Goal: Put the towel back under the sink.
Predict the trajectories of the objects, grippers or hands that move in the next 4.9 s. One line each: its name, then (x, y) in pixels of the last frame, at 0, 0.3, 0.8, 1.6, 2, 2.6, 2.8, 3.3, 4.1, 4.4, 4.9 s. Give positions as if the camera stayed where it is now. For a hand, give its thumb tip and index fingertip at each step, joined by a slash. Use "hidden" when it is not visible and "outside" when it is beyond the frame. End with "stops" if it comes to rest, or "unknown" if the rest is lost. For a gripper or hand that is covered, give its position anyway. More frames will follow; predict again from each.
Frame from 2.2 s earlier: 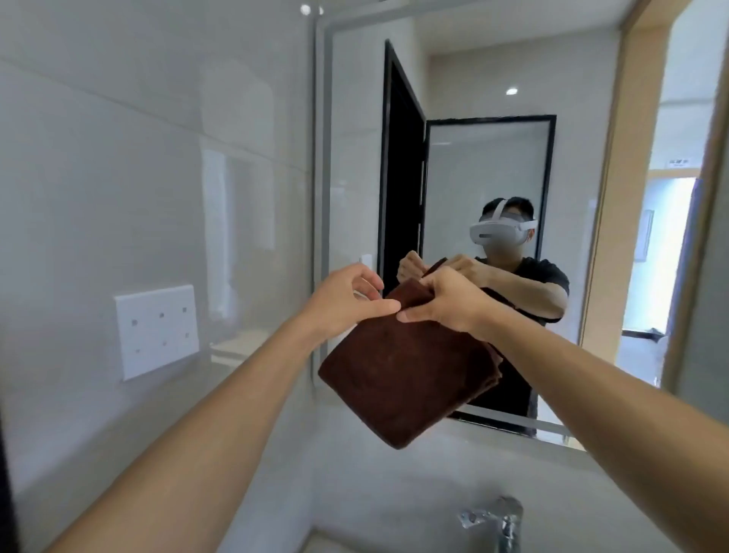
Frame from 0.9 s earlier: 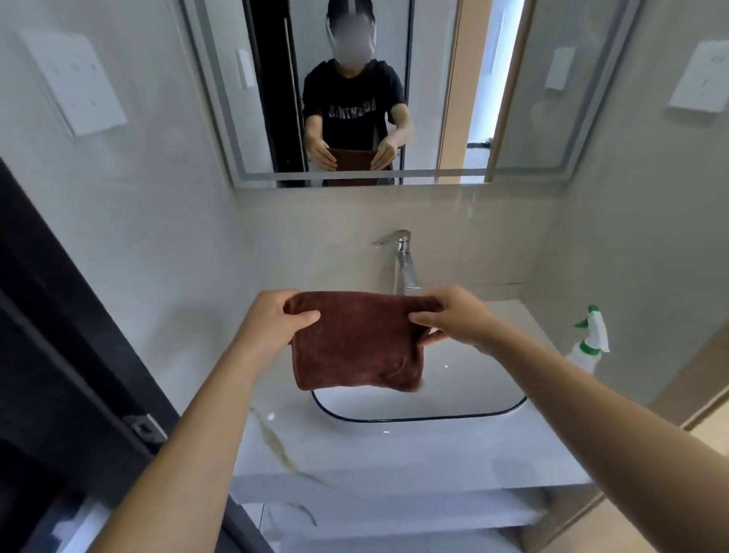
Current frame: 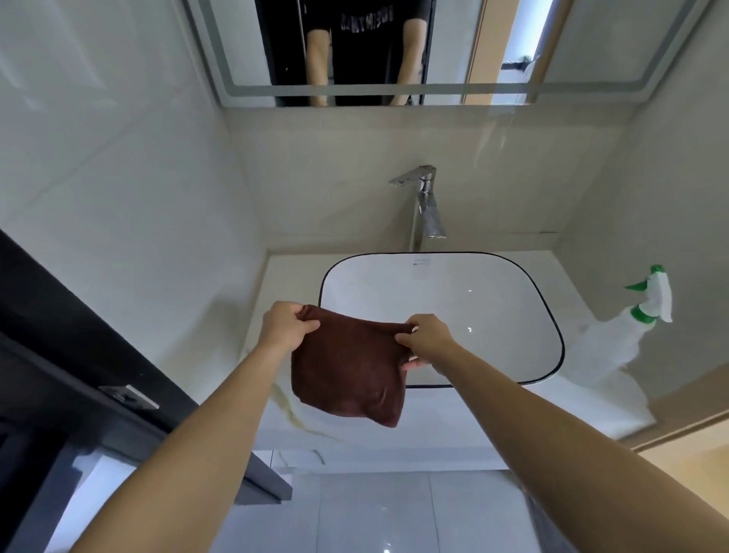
translucent spray bottle with green trigger: (612, 341) (612, 341) (612, 341) (612, 341) (612, 341) (630, 314) (639, 243) (537, 7) outside outside outside
left hand: (317, 328)/(315, 323) (310, 314)/(310, 305) (342, 233)/(337, 216) (596, 245)/(604, 220) (582, 301)/(586, 292) (601, 309)/(606, 321) (599, 251)/(607, 257) (483, 57)/(500, 58) outside outside outside
right hand: (398, 339)/(400, 338) (404, 336)/(403, 330) (473, 272)/(481, 252) (714, 339)/(724, 327) (621, 366)/(650, 366) (586, 322)/(634, 327) (596, 259)/(643, 254) (489, 48)/(538, 18) outside outside outside

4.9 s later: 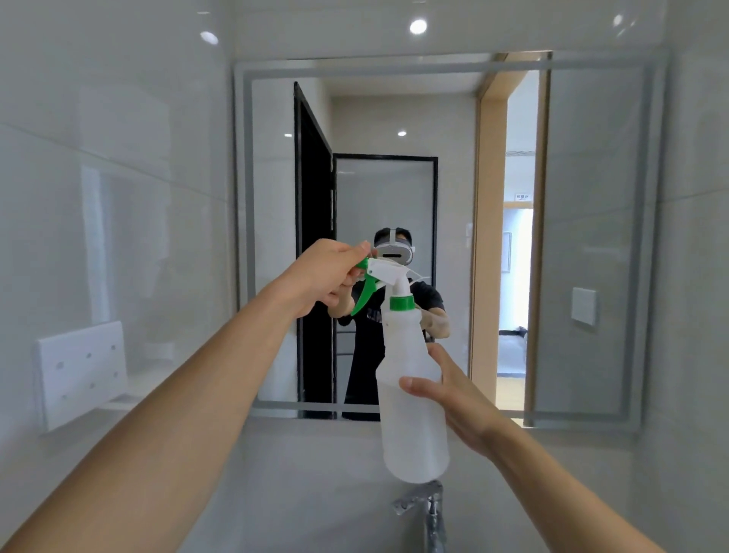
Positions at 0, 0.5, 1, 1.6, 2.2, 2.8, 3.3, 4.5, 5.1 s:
translucent spray bottle with green trigger: (410, 382) (411, 381) (400, 382) (437, 366) (671, 467) hidden hidden outside outside
left hand: (371, 243)/(374, 277) (375, 253)/(363, 273) (368, 261)/(366, 277) (379, 335)/(398, 349) (656, 520)/(639, 446) unknown
right hand: (399, 386)/(405, 352) (403, 386)/(405, 353) (394, 387)/(396, 357) (424, 373)/(437, 346) (637, 481)/(676, 441) unknown

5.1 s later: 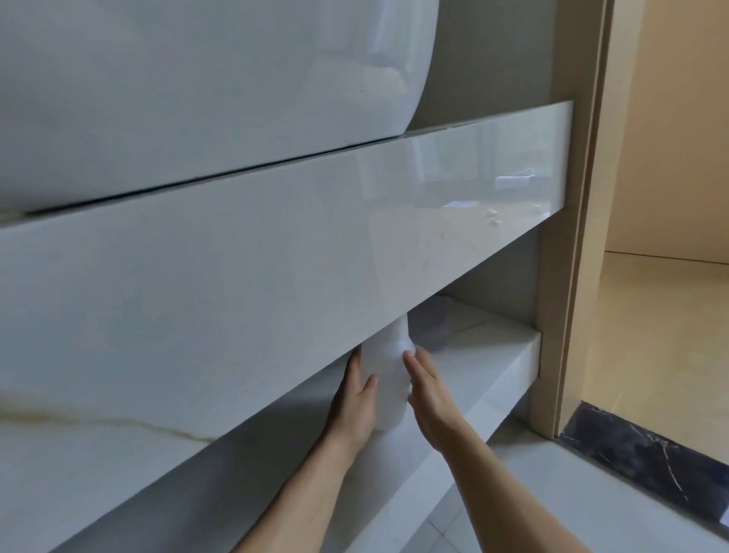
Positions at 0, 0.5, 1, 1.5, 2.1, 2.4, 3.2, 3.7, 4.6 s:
dark brown towel: (66, 304) (66, 304) (66, 304) (66, 304) (66, 304) (66, 304) (66, 304) (66, 304) (196, 321)
left hand: (374, 375)/(365, 340) (353, 388)/(352, 361) (315, 384)/(348, 378) (316, 388)/(354, 379) (303, 402)/(338, 387) (365, 408)/(403, 396) outside outside outside
right hand: (404, 353)/(391, 348) (404, 359)/(386, 343) (454, 364)/(428, 354) (451, 363)/(430, 356) (466, 352)/(437, 346) (517, 350)/(477, 346) outside outside outside/(93, 58)

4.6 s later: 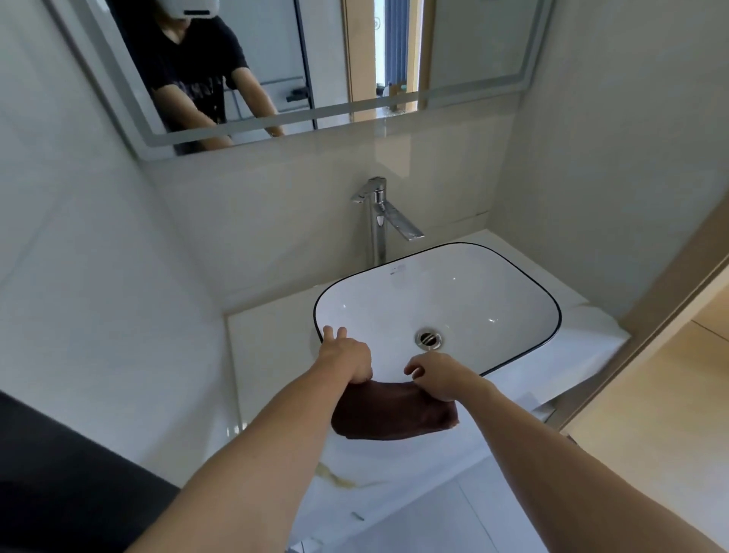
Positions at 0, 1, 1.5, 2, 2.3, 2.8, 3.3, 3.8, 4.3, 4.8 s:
dark brown towel: (393, 410) (462, 286) (694, 374) outside (674, 525) (571, 519) (463, 483) (415, 483) (393, 458) (389, 453)
left hand: (363, 366)/(353, 370) (424, 262)/(440, 248) (639, 313)/(662, 329) (693, 441)/(715, 460) (631, 480)/(649, 495) (541, 503)/(554, 503) (432, 481)/(446, 474) (382, 465)/(396, 457) (361, 448)/(375, 437) (358, 441)/(368, 428)
right hand: (422, 375)/(407, 371) (509, 273)/(510, 254) outside outside outside/(720, 520) (606, 516)/(593, 504) (483, 460)/(474, 453) (427, 434)/(418, 432) (411, 431)/(402, 408) (408, 439)/(404, 428)

